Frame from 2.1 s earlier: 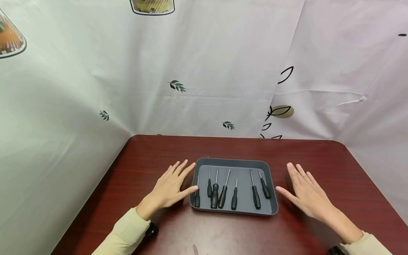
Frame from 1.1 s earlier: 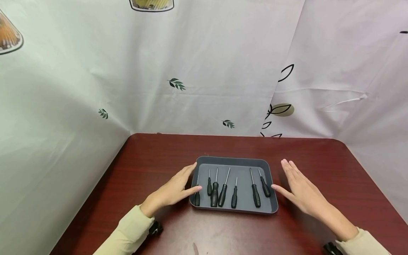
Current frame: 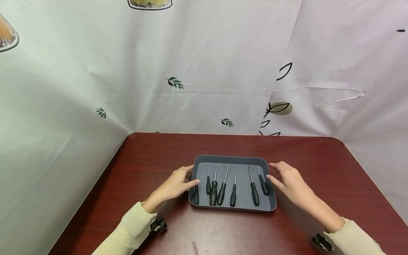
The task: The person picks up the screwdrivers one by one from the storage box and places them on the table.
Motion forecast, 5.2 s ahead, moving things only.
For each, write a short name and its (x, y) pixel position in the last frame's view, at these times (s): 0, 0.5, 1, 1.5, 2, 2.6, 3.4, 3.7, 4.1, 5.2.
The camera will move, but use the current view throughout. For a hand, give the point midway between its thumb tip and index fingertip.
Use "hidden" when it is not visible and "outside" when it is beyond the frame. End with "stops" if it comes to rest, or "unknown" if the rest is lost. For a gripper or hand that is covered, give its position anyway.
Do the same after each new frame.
right hand: (267, 172) (250, 179) (236, 185) (227, 185) (222, 185) (220, 189) (217, 190) (218, 189) (218, 188) (220, 186)

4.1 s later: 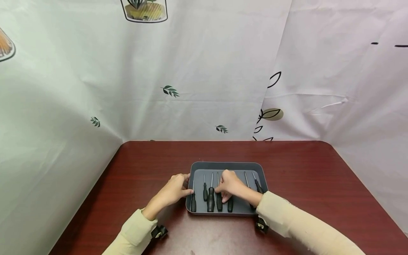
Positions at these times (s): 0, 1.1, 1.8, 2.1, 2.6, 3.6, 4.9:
slim black ribbed-handle screwdriver: (219, 193) (220, 190) (222, 186) (222, 187) (224, 185) stops
right hand: (215, 193) (217, 191) (219, 187) (218, 188) (219, 184) (222, 186) (224, 185)

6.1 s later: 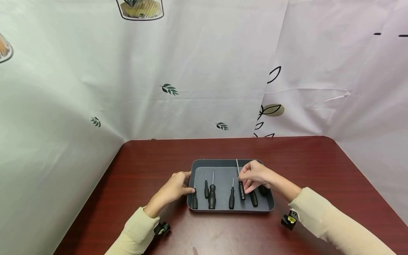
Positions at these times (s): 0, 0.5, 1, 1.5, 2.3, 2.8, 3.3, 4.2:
slim black ribbed-handle screwdriver: (240, 182) (241, 181) (248, 178) (260, 176) (272, 173) (276, 176) (277, 180) (278, 184)
right hand: (238, 181) (239, 180) (245, 177) (256, 173) (269, 171) (274, 176) (276, 179) (277, 184)

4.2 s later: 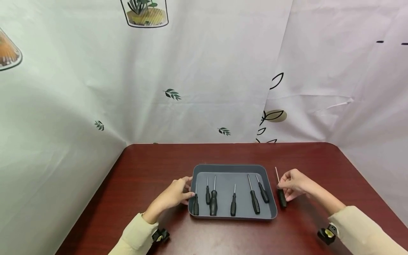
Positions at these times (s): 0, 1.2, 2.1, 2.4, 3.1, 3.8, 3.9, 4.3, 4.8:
right hand: (280, 190) (280, 194) (280, 195) (279, 194) (282, 185) (269, 177) (264, 177) (249, 180) (232, 186)

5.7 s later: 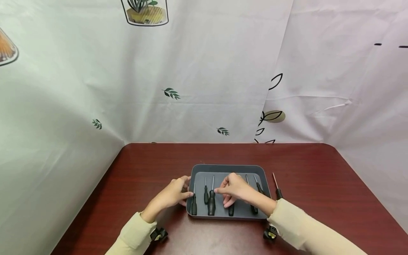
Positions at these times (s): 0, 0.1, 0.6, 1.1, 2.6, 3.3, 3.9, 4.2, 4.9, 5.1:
thick black-handled screwdriver: (212, 198) (212, 198) (212, 198) (212, 198) (212, 197) (216, 196) (221, 193) (225, 191) (235, 191) (238, 190)
right hand: (213, 195) (213, 195) (209, 196) (208, 200) (208, 199) (212, 196) (217, 192) (221, 190) (231, 189) (235, 188)

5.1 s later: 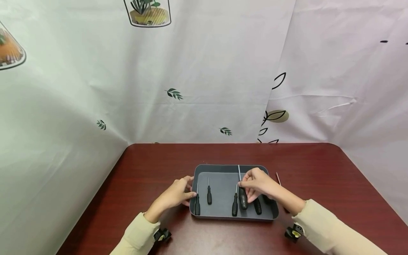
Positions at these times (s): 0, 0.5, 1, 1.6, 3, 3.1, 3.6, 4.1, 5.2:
thick black-handled screwdriver: (242, 190) (251, 188) (263, 188) (282, 190) (299, 191) stops
right hand: (239, 188) (248, 187) (260, 187) (279, 186) (298, 189) stops

